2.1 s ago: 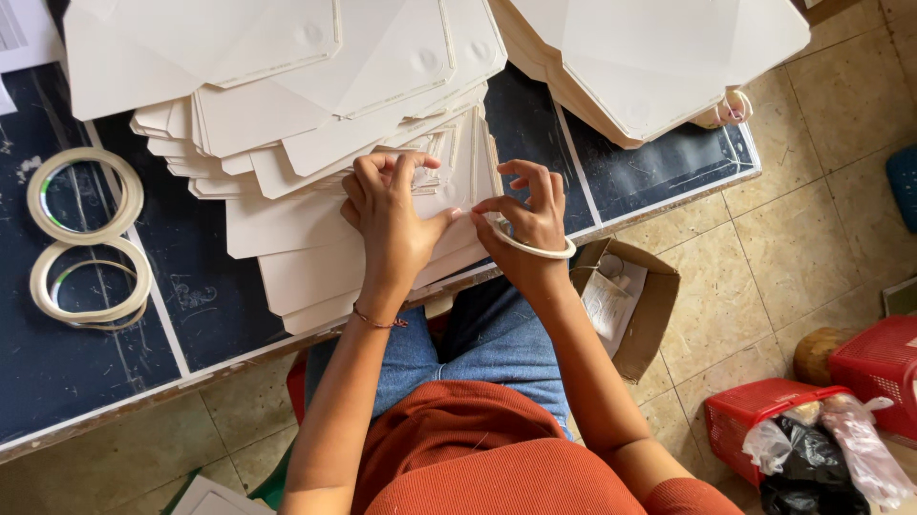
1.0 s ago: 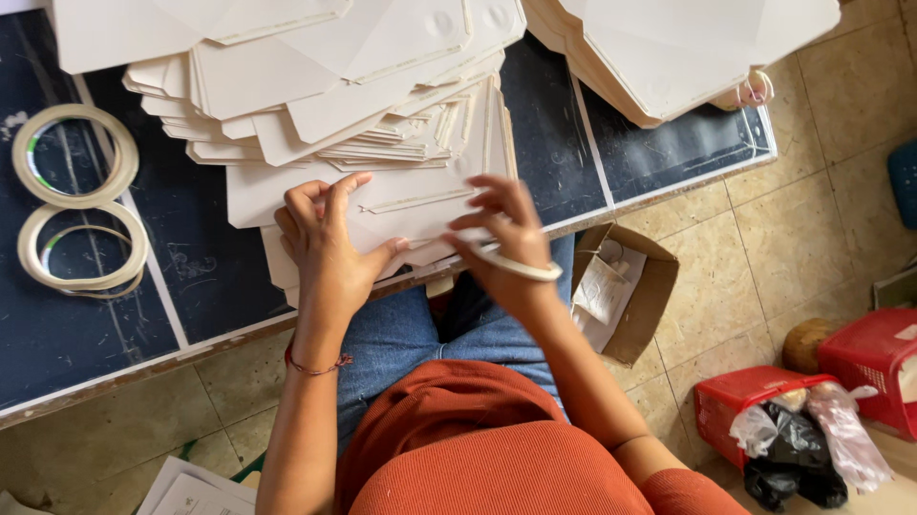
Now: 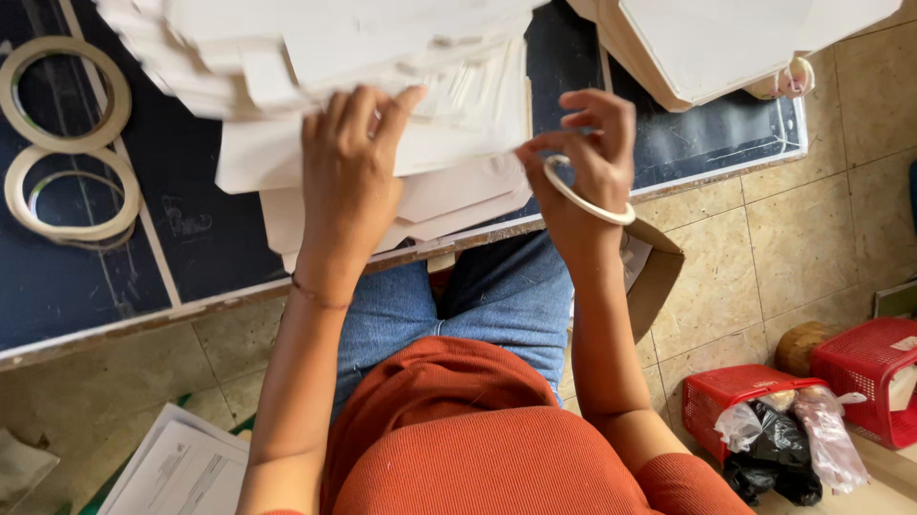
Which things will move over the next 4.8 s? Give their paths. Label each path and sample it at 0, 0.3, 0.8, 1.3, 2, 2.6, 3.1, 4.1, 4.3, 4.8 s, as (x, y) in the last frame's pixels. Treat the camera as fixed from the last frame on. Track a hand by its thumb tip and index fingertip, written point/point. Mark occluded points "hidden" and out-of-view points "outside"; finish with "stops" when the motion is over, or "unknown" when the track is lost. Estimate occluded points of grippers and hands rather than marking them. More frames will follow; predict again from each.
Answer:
thin white tape roll: (587, 190) (571, 203) (569, 248) (480, 256) (580, 209) (584, 191) (566, 224) (584, 265) (550, 251) (488, 239)
white cardboard box blank: (375, 143) (355, 171) (356, 166) hidden hidden hidden hidden hidden hidden hidden
white cardboard box blank: hidden hidden hidden (361, 206) (361, 206) (371, 154) (365, 159) (342, 147) stops
left hand: (364, 144)/(418, 98) (471, 180)/(454, 96) (481, 179)/(457, 103) (401, 235)/(350, 149) (464, 216)/(436, 146) (460, 196)/(437, 89) (495, 180)/(459, 101) (450, 308)/(458, 293) (454, 264)/(459, 254) (445, 266)/(406, 213)
right hand: (519, 153)/(532, 156) (513, 176)/(514, 177) (516, 203)/(519, 200) (415, 222)/(421, 223) (516, 187)/(538, 188) (520, 155)/(533, 158) (518, 185)/(519, 191) (534, 215)/(537, 210) (486, 206)/(490, 198) (426, 222)/(431, 221)

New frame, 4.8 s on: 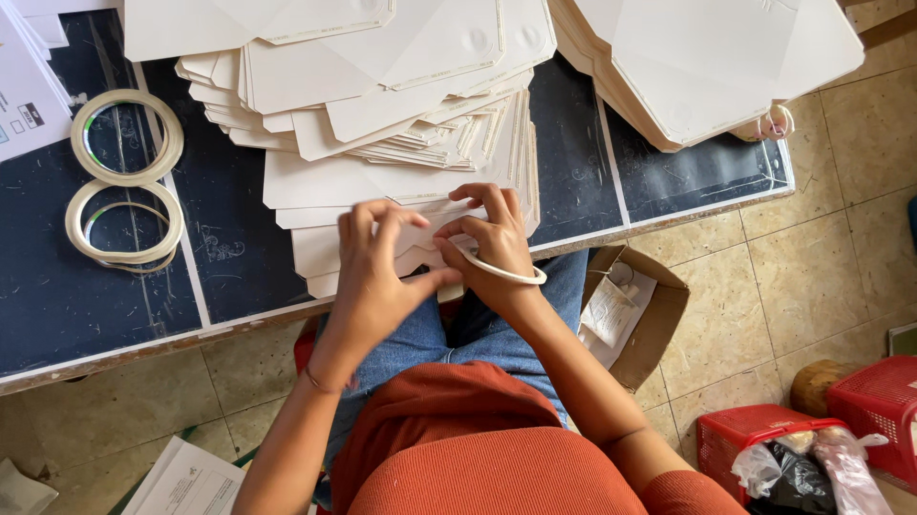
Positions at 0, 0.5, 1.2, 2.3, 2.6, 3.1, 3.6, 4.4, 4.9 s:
thin white tape roll: (499, 263) (502, 269) (588, 240) (578, 262) (525, 265) (527, 268) (589, 233) (574, 220) (571, 249)
white cardboard box blank: hidden hidden hidden hidden (429, 228) (429, 228) (429, 228) (407, 183) (401, 198)
left hand: (459, 287)/(424, 238) (427, 255)/(389, 197) (486, 240)/(462, 183) (502, 210)/(471, 153) (432, 230)/(405, 155) (427, 259)/(388, 189) (504, 235)/(471, 172) (497, 215)/(456, 125) (496, 210)/(465, 131)
right hand: (441, 248)/(446, 247) (436, 250)/(442, 247) (527, 218)/(546, 218) (525, 223)/(529, 222) (455, 246)/(460, 239) (469, 235)/(474, 236) (528, 212)/(549, 218) (522, 196)/(528, 194) (519, 217)/(521, 218)

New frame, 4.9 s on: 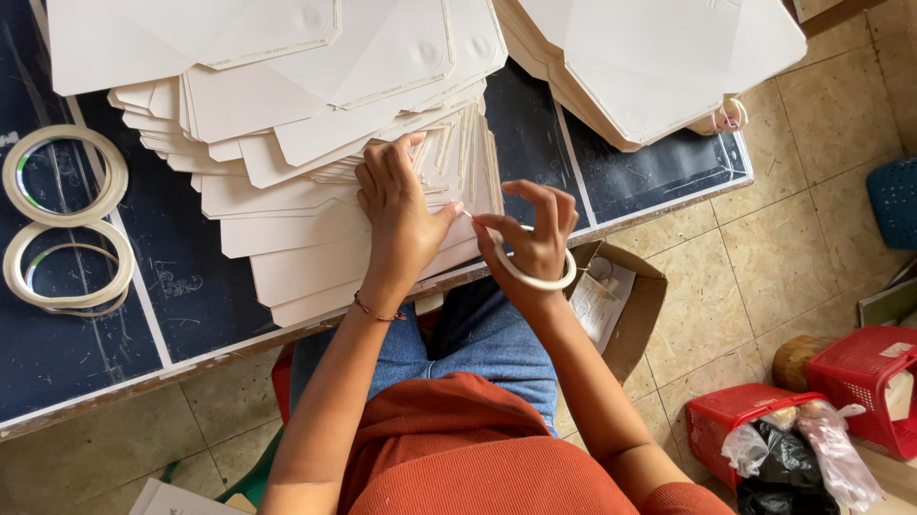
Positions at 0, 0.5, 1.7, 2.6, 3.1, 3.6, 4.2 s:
thin white tape roll: (534, 259) (472, 283) (554, 241) (540, 239) (522, 284) (463, 288) (544, 247)
left hand: (460, 223)/(419, 148) (379, 270)/(333, 186) (473, 248)/(428, 175) (453, 225)/(434, 153) (434, 213)/(411, 157) (390, 273)/(342, 207) (453, 253)/(421, 193)
right hand: (481, 230)/(483, 232) (403, 272)/(410, 268) (487, 228)/(508, 227) (479, 216)/(486, 216) (459, 252)/(460, 246) (399, 267)/(403, 265) (490, 229)/(507, 231)

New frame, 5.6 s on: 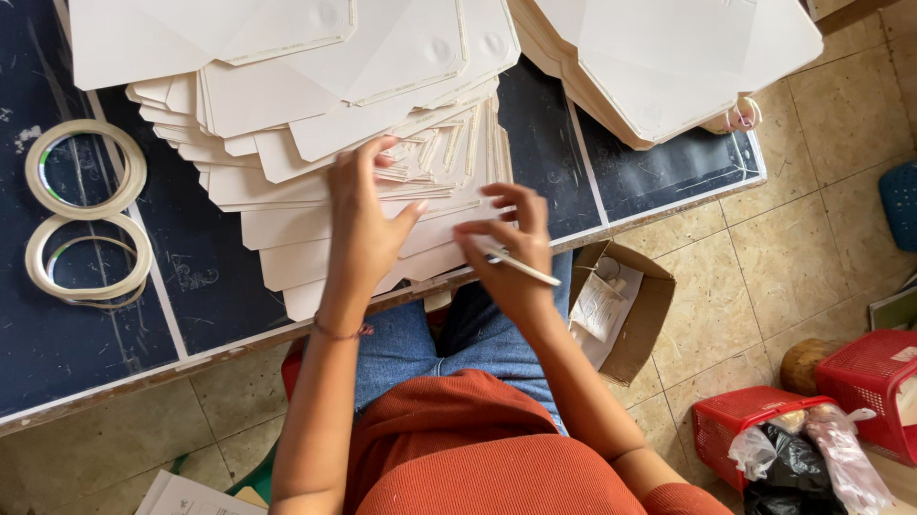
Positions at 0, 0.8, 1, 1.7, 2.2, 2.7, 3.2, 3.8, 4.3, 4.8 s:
thin white tape roll: (521, 266) (565, 236) (554, 238) (545, 223) (544, 244) (484, 277) (536, 262) (570, 235) (548, 226) (553, 270)
white cardboard box blank: (401, 246) (401, 246) (401, 246) (356, 216) (359, 216) hidden hidden hidden hidden hidden
white cardboard box blank: hidden hidden hidden hidden hidden (394, 243) (394, 243) (368, 246) (359, 219) (359, 221)
left hand: (424, 217)/(393, 146) (409, 262)/(358, 181) (469, 245)/(400, 150) (451, 211)/(427, 126) (473, 210)/(434, 133) (394, 252)/(343, 165) (401, 264)/(351, 193) (451, 241)/(452, 201) (455, 219)/(440, 145) (473, 217)/(438, 155)
right hand: (459, 240)/(460, 235) (499, 219)/(517, 221) (496, 223)/(514, 223) (490, 203)/(499, 203) (494, 215)/(496, 221) (414, 262)/(420, 256) (472, 233)/(485, 231) (510, 200)/(523, 207) (491, 200)/(497, 202) (502, 229)/(506, 232)

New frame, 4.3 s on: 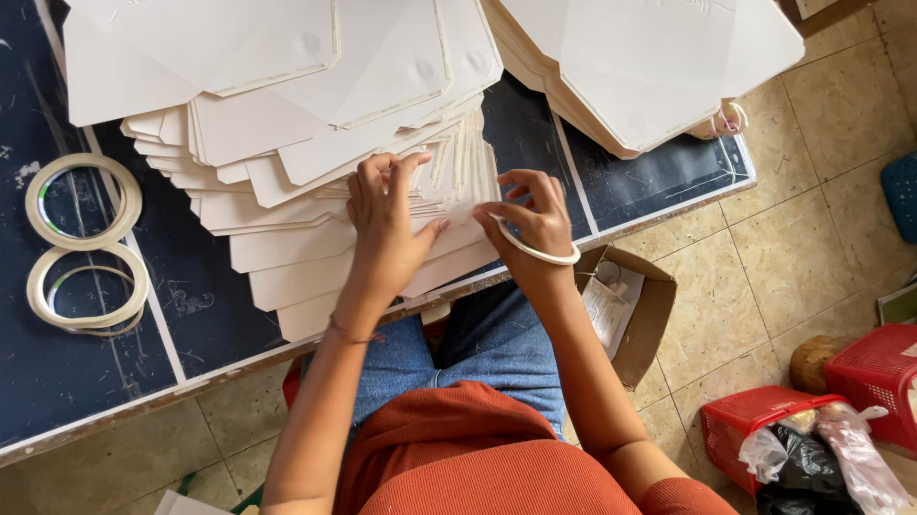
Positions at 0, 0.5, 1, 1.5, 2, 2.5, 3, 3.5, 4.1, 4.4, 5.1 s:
thin white tape roll: (536, 240) (542, 285) (457, 287) (546, 253) (557, 250) (534, 246) (541, 289) (457, 292) (546, 252) (553, 256) (535, 253)
white cardboard box blank: hidden hidden (381, 262) (381, 262) (363, 256) (348, 239) (346, 240) hidden hidden hidden hidden
white cardboard box blank: hidden hidden hidden hidden hidden hidden hidden (380, 263) (380, 263) (354, 268) (350, 240)
left hand: (445, 235)/(426, 165) (464, 233)/(426, 175) (377, 278)/(328, 209) (396, 281)/(341, 204) (397, 229)/(406, 212) (445, 241)/(437, 188) (461, 236)/(435, 185) (380, 282)/(335, 217) (418, 271)/(377, 203) (449, 260)/(441, 208) (455, 238)/(429, 159)
right hand: (479, 216)/(484, 219) (490, 245)/(494, 248) (399, 277)/(407, 275) (490, 242)/(502, 242) (497, 213)/(510, 225) (477, 224)/(486, 219) (487, 252)/(489, 255) (397, 280)/(405, 281) (490, 243)/(504, 243) (492, 222)/(506, 230) (478, 234)/(484, 233)

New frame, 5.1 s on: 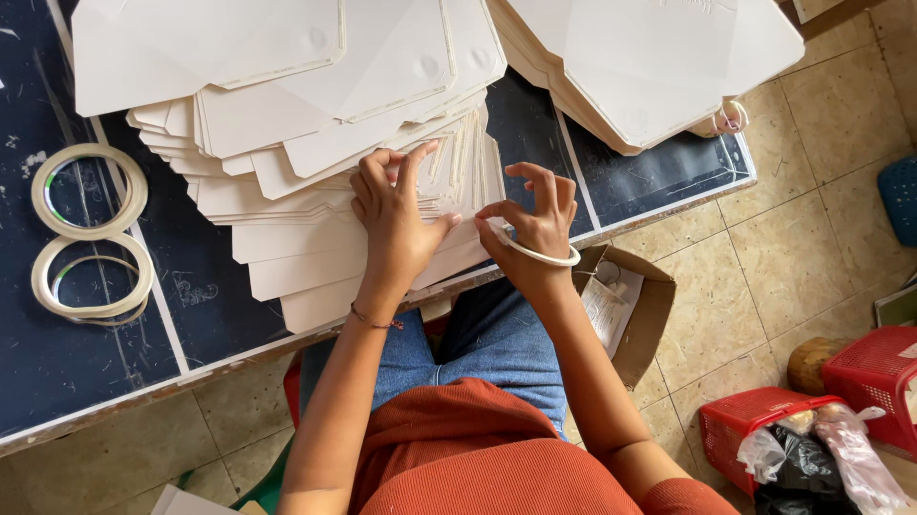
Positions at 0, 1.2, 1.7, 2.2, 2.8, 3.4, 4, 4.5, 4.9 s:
thin white tape roll: (537, 246) (510, 261) (545, 242) (556, 236) (557, 234) (564, 233) (540, 246) (542, 279) (456, 288)
white cardboard box blank: hidden (367, 266) (367, 266) (367, 266) (367, 266) (351, 235) (350, 233) (336, 239) hidden
left hand: (457, 232)/(433, 153) (383, 273)/(331, 198) (445, 256)/(408, 185) (436, 258)/(401, 192) (436, 258)/(401, 194) (397, 192)/(396, 201) (459, 233)/(430, 171) (435, 214)/(410, 166) (376, 275)/(331, 209)
right hand: (481, 227)/(487, 227) (453, 248)/(466, 243) (487, 228)/(502, 230) (492, 222)/(502, 220) (491, 230)/(506, 227) (496, 194)/(513, 200) (482, 222)/(488, 223) (480, 246)/(482, 235) (391, 270)/(396, 270)

